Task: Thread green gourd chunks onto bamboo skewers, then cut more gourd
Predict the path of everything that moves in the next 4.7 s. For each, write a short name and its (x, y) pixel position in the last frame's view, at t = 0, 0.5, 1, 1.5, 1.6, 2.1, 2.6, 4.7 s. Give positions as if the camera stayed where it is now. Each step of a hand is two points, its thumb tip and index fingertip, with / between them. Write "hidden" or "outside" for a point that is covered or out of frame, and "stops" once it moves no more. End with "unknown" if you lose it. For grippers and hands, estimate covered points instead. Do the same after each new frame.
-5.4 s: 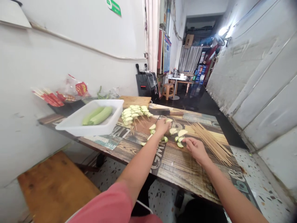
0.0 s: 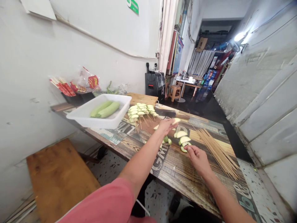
bamboo skewer: (184, 138) (184, 137) (186, 136) (197, 132) (197, 133) (186, 135) (194, 131) (184, 130)
green gourd chunk: (185, 140) (185, 140) (187, 139) (198, 136) (198, 136) (188, 137) (195, 135) (185, 135)
green gourd chunk: (181, 134) (183, 134) (185, 133) (197, 130) (196, 130) (185, 132) (193, 129) (184, 129)
green gourd chunk: (176, 121) (180, 123) (184, 127) (196, 125) (195, 124) (182, 126) (192, 123) (181, 120)
green gourd chunk: hidden hidden hidden (180, 135) (180, 135) (175, 121) hidden hidden
left hand: (175, 120)/(175, 120) (178, 123)/(179, 122) (183, 126)/(183, 126) (181, 138)/(179, 133) (180, 139)/(179, 134) (175, 120)/(174, 118) (179, 131)/(179, 130) (185, 122)/(184, 126)
right hand: (187, 147)/(184, 149) (187, 147)/(184, 149) (188, 146)/(185, 149) (199, 142)/(195, 143) (198, 142)/(194, 143) (191, 145)/(188, 147) (196, 143)/(193, 145) (185, 138)/(182, 141)

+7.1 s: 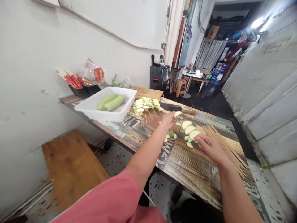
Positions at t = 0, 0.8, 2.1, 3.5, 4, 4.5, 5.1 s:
bamboo skewer: (191, 131) (191, 131) (186, 129) (160, 106) (160, 106) (160, 106) hidden
green gourd chunk: (177, 114) (179, 114) (183, 118) hidden hidden hidden hidden
left hand: (176, 112)/(176, 112) (178, 112)/(176, 114) (183, 115)/(184, 118) unknown
right hand: (196, 138)/(194, 142) (195, 138)/(193, 142) (189, 137)/(186, 141) (163, 108)/(168, 109) (187, 137)/(188, 139) (193, 140)/(196, 143) (225, 147)/(224, 148)

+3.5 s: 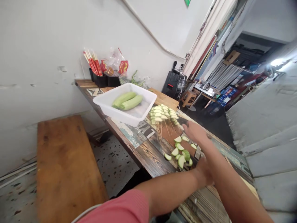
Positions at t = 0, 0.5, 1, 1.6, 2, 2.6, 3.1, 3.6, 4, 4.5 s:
bamboo skewer: hidden hidden hidden hidden (230, 179) (226, 171) (223, 173) (212, 166) stops
green gourd chunk: hidden hidden hidden hidden hidden (193, 152) (195, 148) (201, 139) stops
right hand: (184, 127)/(187, 128) (208, 171)/(207, 173) (214, 176)/(214, 180) (239, 190)/(236, 189) (240, 186)/(236, 186) (231, 178)/(224, 173) (227, 177)/(218, 170) (220, 180)/(209, 172) stops

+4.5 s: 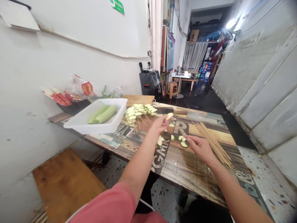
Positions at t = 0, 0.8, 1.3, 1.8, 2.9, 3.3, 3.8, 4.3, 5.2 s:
bamboo skewer: (182, 132) (181, 133) (181, 132) (181, 132) (193, 130) (187, 133) (182, 135) stops
green gourd chunk: (170, 116) (170, 116) (171, 116) (174, 118) (192, 130) (186, 133) (182, 136) stops
green gourd chunk: hidden hidden hidden hidden hidden (172, 128) (169, 119) stops
left hand: (168, 116)/(168, 115) (169, 116)/(169, 116) (170, 116)/(171, 116) (174, 118)/(174, 118) (168, 133)/(164, 128) (172, 131)/(174, 128) (169, 119)/(170, 118) stops
right hand: (187, 139)/(184, 138) (186, 139)/(183, 138) (186, 139)/(182, 139) (185, 140)/(181, 139) (193, 133)/(189, 135) (188, 136)/(185, 138) (184, 140)/(182, 142) stops

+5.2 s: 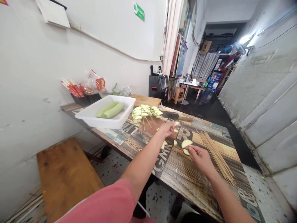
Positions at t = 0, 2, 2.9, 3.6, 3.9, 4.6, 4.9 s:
bamboo skewer: (186, 141) (194, 138) (186, 141) stops
green gourd chunk: (187, 143) (195, 138) (186, 143) stops
green gourd chunk: (176, 124) (193, 133) (184, 137) stops
green gourd chunk: hidden (168, 127) (176, 121) (177, 122) (177, 122) (181, 124) (180, 123)
right hand: (187, 147)/(184, 149) (195, 143)/(191, 143) (188, 147)/(184, 148) stops

